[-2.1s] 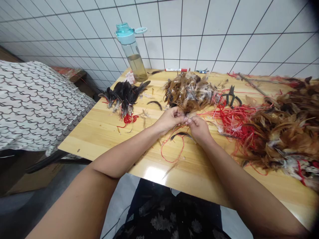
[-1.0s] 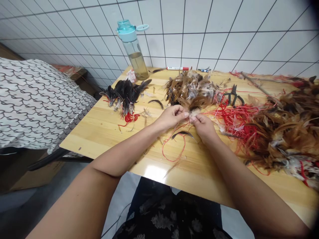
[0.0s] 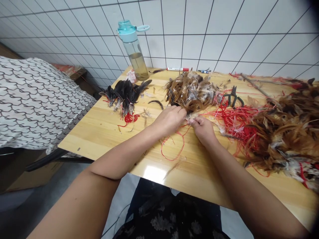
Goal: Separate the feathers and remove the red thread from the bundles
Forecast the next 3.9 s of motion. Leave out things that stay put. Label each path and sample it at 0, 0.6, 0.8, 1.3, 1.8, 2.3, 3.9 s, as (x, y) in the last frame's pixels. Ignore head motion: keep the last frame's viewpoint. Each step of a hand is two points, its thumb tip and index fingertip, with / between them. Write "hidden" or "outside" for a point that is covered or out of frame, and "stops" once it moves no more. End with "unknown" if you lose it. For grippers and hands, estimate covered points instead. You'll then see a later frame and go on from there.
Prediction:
small brown feather bundle with red thread: (191, 112) (191, 111) (191, 110) (193, 109) (195, 109) (194, 110) (200, 109)
left hand: (185, 117)/(182, 117) (175, 103)/(177, 101) (159, 89)/(161, 89) (149, 130)/(150, 132) (149, 129)/(151, 130) (131, 140)/(132, 141) (179, 118)/(181, 120)
right hand: (190, 120)/(190, 125) (190, 120)/(192, 125) (191, 119)/(195, 125) (192, 117)/(197, 124) (194, 119)/(200, 126) (193, 118)/(199, 126) (195, 116)/(195, 121)

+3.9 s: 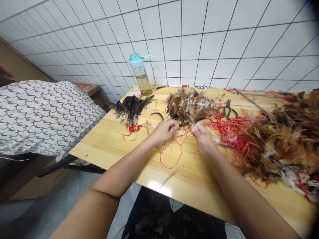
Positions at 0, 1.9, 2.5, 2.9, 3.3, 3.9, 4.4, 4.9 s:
small brown feather bundle with red thread: (195, 119) (189, 122) (190, 123) (186, 130) (169, 141) (186, 124) (171, 138) (188, 121)
curved dark feather: (182, 124) (175, 126) (176, 127) hidden hidden hidden hidden hidden
left hand: (176, 128)/(178, 130) (181, 133)/(177, 136) (183, 134)/(181, 136) (184, 137)/(183, 140) (178, 125)/(179, 128) (185, 136)/(185, 138) (179, 129)/(178, 132) (183, 135)/(186, 139)
right hand: (191, 126)/(191, 131) (187, 128)/(190, 134) (190, 129)/(191, 135) (192, 132)/(190, 133) (183, 139)/(179, 142) (192, 131)/(190, 134) (181, 140)/(177, 144) (188, 131)/(188, 137)

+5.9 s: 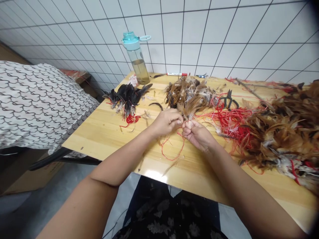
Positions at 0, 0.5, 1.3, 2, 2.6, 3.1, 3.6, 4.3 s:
left hand: (182, 121)/(180, 124) (184, 122)/(183, 125) (183, 120)/(183, 119) (183, 123)/(186, 125) (184, 121)/(183, 124) (183, 121)/(182, 123) (183, 117)/(181, 114) (186, 124)/(187, 123)
right hand: (184, 126)/(190, 127) (183, 128)/(188, 125) (182, 129)/(187, 127) (181, 130)/(186, 129) (182, 123)/(182, 130) (178, 126)/(183, 130) (180, 124)/(187, 129) (182, 124)/(188, 127)

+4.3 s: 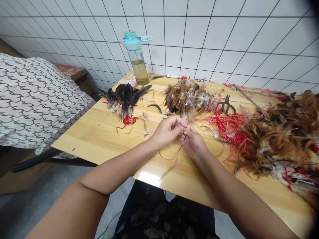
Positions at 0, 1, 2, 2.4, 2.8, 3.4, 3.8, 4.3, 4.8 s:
left hand: (185, 128)/(186, 127) (183, 125)/(183, 127) (182, 124)/(183, 121) (184, 123)/(181, 122) (182, 123)/(181, 124) (183, 127)/(184, 123) (183, 125)/(182, 126) stops
right hand: (181, 127)/(186, 131) (179, 126)/(182, 134) (184, 122)/(183, 135) (183, 122)/(182, 134) (184, 121)/(183, 132) (184, 121)/(184, 134) (181, 123)/(183, 137) (181, 122)/(180, 135) (178, 124)/(180, 135)

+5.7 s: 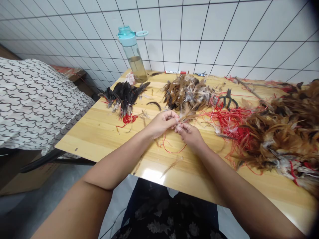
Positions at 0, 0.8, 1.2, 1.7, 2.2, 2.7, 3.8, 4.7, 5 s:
small brown feather bundle with red thread: (184, 117) (182, 121) (184, 118) (185, 115) (181, 121) (182, 122) (178, 135) (183, 134) (185, 135)
left hand: (181, 120)/(177, 120) (182, 127)/(180, 126) (181, 124)/(179, 123) stops
right hand: (176, 128)/(177, 131) (186, 124)/(182, 126) (183, 125)/(181, 126) (182, 126)/(179, 127) (185, 123)/(181, 123) (183, 124)/(180, 123) (183, 123)/(182, 120) (187, 123)/(186, 125) (187, 123)/(186, 125)

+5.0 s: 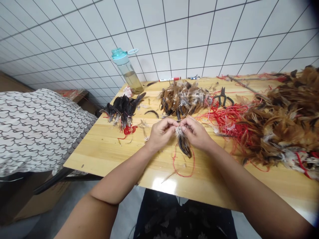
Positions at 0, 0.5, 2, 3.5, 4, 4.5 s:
small brown feather bundle with red thread: (182, 139) (187, 133) (181, 133) (174, 122) (176, 122) (177, 123)
right hand: (183, 127)/(182, 129) (187, 124)/(187, 126) (185, 130)/(185, 131) (176, 130)/(176, 127) (177, 128)/(177, 126) (174, 130)/(175, 134)

